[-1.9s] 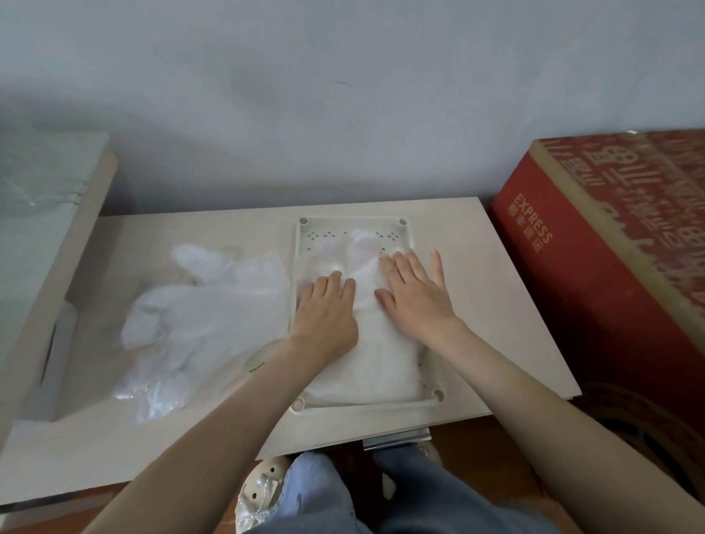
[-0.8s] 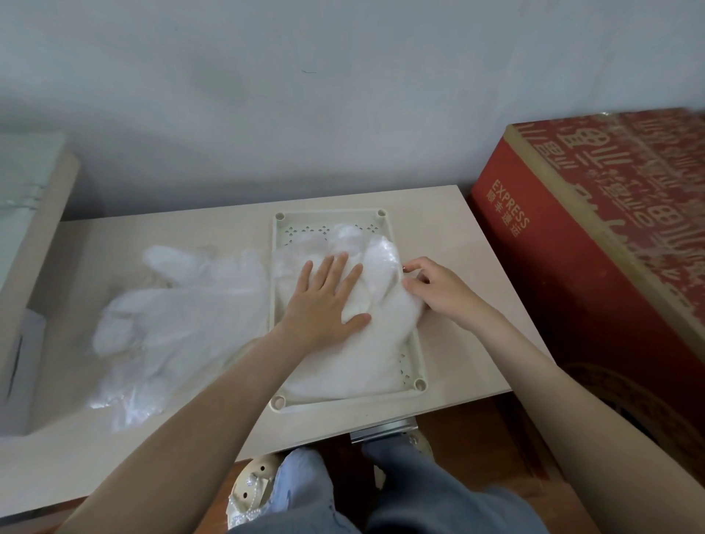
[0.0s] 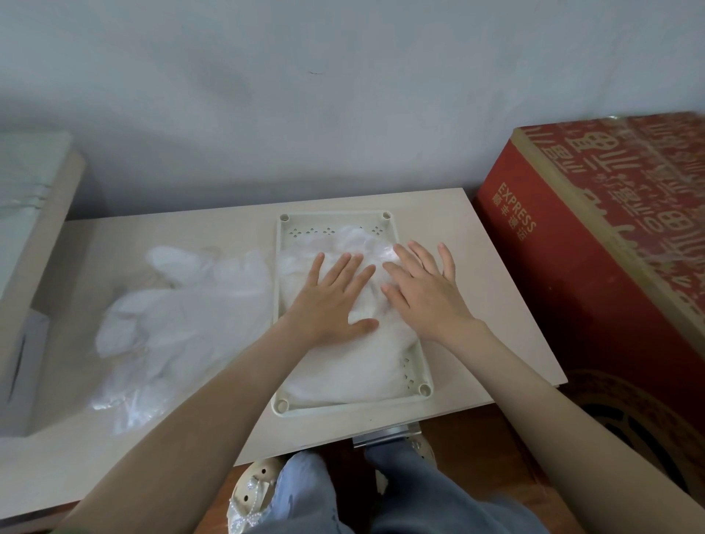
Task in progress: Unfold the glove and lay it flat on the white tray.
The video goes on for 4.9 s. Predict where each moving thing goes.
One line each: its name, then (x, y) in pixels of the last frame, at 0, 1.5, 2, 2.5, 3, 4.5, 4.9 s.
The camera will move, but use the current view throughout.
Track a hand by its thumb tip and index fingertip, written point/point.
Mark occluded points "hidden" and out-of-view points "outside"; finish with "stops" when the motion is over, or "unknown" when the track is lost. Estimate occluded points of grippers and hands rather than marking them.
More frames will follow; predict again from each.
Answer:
clear disposable plastic glove: (189, 322) (167, 326) (287, 266) (346, 302) (332, 306) (350, 309) (353, 314)
left hand: (378, 318)/(371, 258) (161, 339)/(162, 340) (289, 268)/(292, 282) (328, 328)/(325, 318) (304, 276)/(337, 312) (316, 270)/(322, 250) (315, 269)/(317, 241)
right hand: (386, 282)/(387, 267) (266, 302)/(264, 287) (344, 195)/(323, 271) (362, 296)/(362, 294) (343, 299)/(354, 265) (394, 234)/(372, 248) (380, 283)/(371, 266)

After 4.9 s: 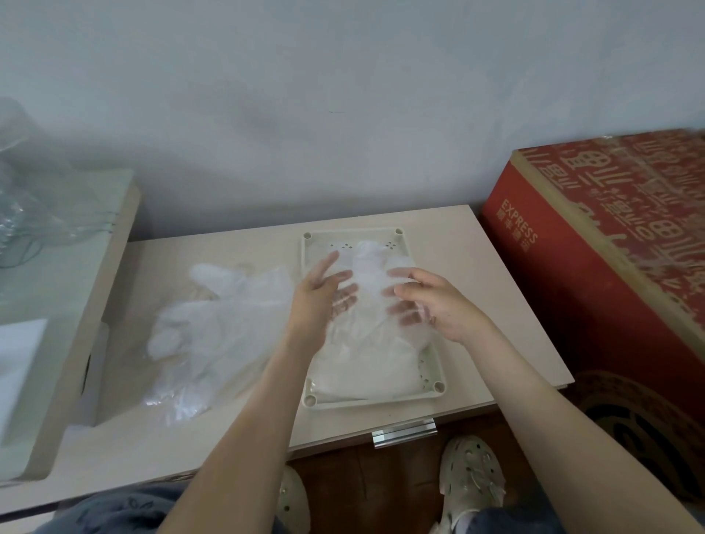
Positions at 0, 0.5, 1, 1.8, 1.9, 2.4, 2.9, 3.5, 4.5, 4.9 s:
left hand: (337, 280)/(338, 255) (324, 277)/(305, 250) (367, 319)/(357, 293) (366, 317)/(359, 278) (363, 311)/(353, 274) (372, 329)/(354, 288) (370, 336)/(355, 290) (391, 338)/(375, 294) (372, 309)/(347, 296) (362, 296)/(339, 279)
right hand: (395, 291)/(387, 277) (403, 294)/(383, 259) (389, 284)/(375, 273) (371, 277)/(360, 273) (379, 272)/(363, 266) (402, 269)/(408, 225) (420, 294)/(427, 281) (426, 303)/(418, 299) (380, 258)/(365, 226) (360, 270)/(364, 239)

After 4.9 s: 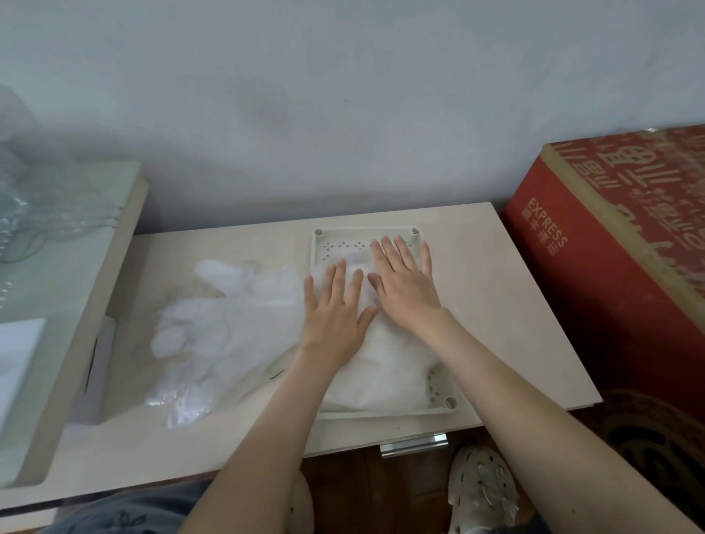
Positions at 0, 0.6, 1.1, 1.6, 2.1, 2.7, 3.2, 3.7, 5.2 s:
clear disposable plastic glove: (231, 328) (231, 328) (229, 317) (338, 324) (371, 345) (373, 329) (374, 326) (384, 322) (380, 323)
left hand: (372, 300)/(349, 280) (228, 348)/(215, 343) (225, 299)/(231, 303) (310, 300)/(278, 266) (354, 310)/(364, 314) (346, 272)/(344, 263) (329, 289)/(309, 270) (376, 322)/(360, 285) (359, 317)/(356, 318)
right hand: (371, 271)/(378, 238) (307, 336)/(308, 300) (328, 272)/(315, 293) (359, 295)/(361, 290) (392, 294)/(379, 278) (396, 272)/(392, 273) (387, 270)/(386, 275) (372, 269)/(388, 275) (433, 295)/(430, 281)

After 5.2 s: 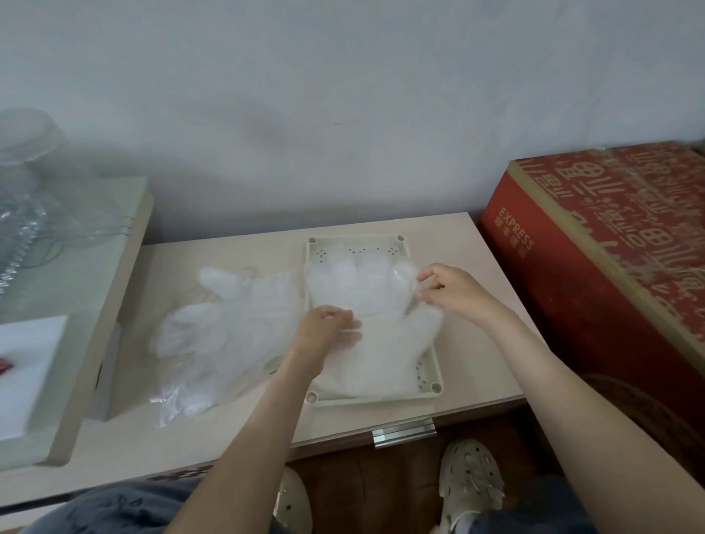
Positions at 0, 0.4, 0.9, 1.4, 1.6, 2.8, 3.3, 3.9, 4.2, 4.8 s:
clear disposable plastic glove: hidden hidden hidden (232, 327) (232, 327) (232, 327) (224, 326) (338, 308) (354, 316) (361, 328)
left hand: (352, 314)/(349, 315) (351, 320)/(346, 296) (363, 318)/(341, 272) (367, 327)/(355, 288) (368, 329)/(355, 288) (263, 331)/(243, 325) (211, 321)/(216, 325) (333, 331)/(340, 339) (327, 317)/(322, 287) (331, 306)/(347, 290)
right hand: (418, 293)/(415, 280) (387, 285)/(383, 262) (371, 293)/(369, 266) (376, 259)/(370, 260) (386, 247)/(382, 246) (327, 333)/(317, 306) (297, 325)/(297, 303) (364, 261)/(337, 277) (364, 310)/(354, 288) (386, 297)/(381, 278)

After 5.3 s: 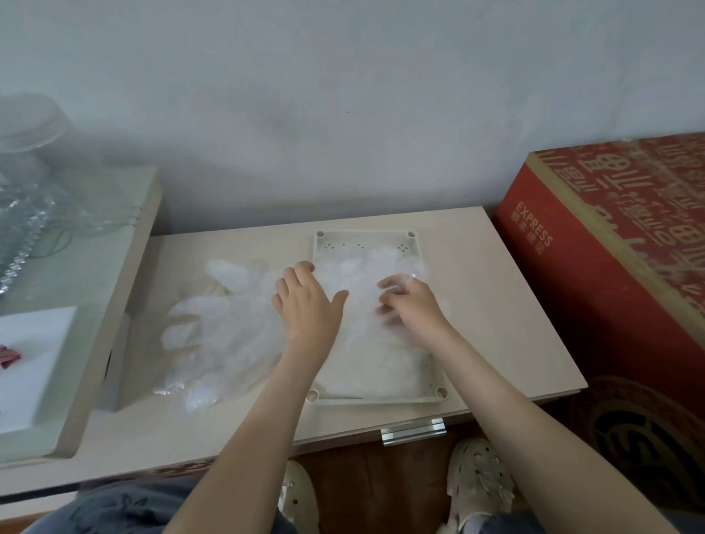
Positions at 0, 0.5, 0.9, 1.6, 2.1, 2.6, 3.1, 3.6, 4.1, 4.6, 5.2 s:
left hand: (342, 291)/(310, 272) (356, 277)/(359, 280) (377, 310)/(365, 278) (377, 313)/(368, 280) (381, 322)/(366, 281) (377, 319)/(363, 279) (397, 325)/(387, 284) (393, 328)/(379, 288) (389, 323)/(367, 286) (389, 320)/(364, 289) (366, 322)/(347, 295)
right hand: (387, 298)/(379, 288) (371, 298)/(361, 279) (386, 299)/(383, 256) (393, 294)/(392, 264) (390, 305)/(400, 263) (421, 307)/(417, 310) (413, 315)/(434, 285) (420, 307)/(443, 296) (412, 358)/(442, 355) (425, 353)/(433, 361) (411, 370)/(407, 372)

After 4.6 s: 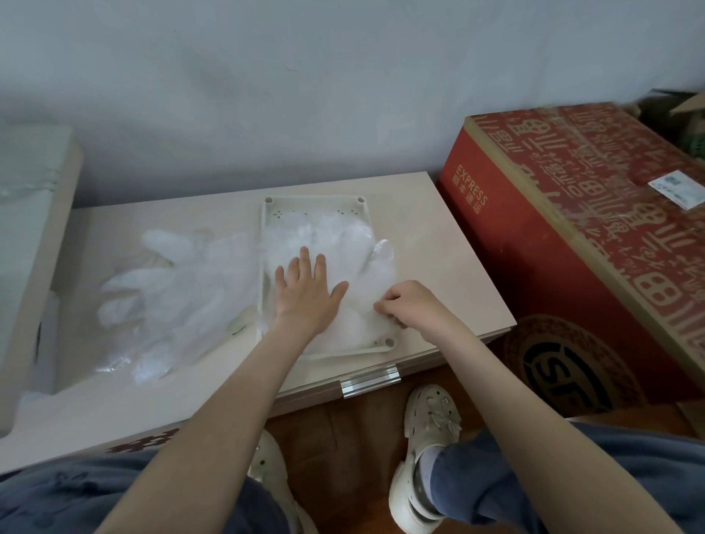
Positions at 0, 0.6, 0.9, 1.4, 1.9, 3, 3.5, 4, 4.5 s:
white perforated plastic tray: (322, 274) (322, 274) (322, 274) (349, 274) (362, 271) stops
clear disposable plastic glove: (333, 282) (324, 283) (321, 282) (349, 281) (365, 274) stops
clear disposable plastic glove: hidden hidden hidden (186, 293) (186, 293) (186, 293) (187, 282) (260, 249) (251, 268)
left hand: (342, 279)/(317, 252) (320, 282)/(300, 258) (279, 269)/(259, 262) (289, 275)/(276, 272) (355, 284)/(348, 249) (240, 305)/(209, 300) (192, 286)/(194, 289) (253, 301)/(259, 277) (237, 272)/(206, 277)
right hand: (377, 306)/(384, 312) (365, 323)/(361, 325) (391, 299)/(400, 304) (425, 306)/(422, 311) (381, 289)/(387, 262) (302, 311)/(293, 276) (281, 292)/(277, 281) (274, 236)/(274, 261) (266, 260)/(259, 261)

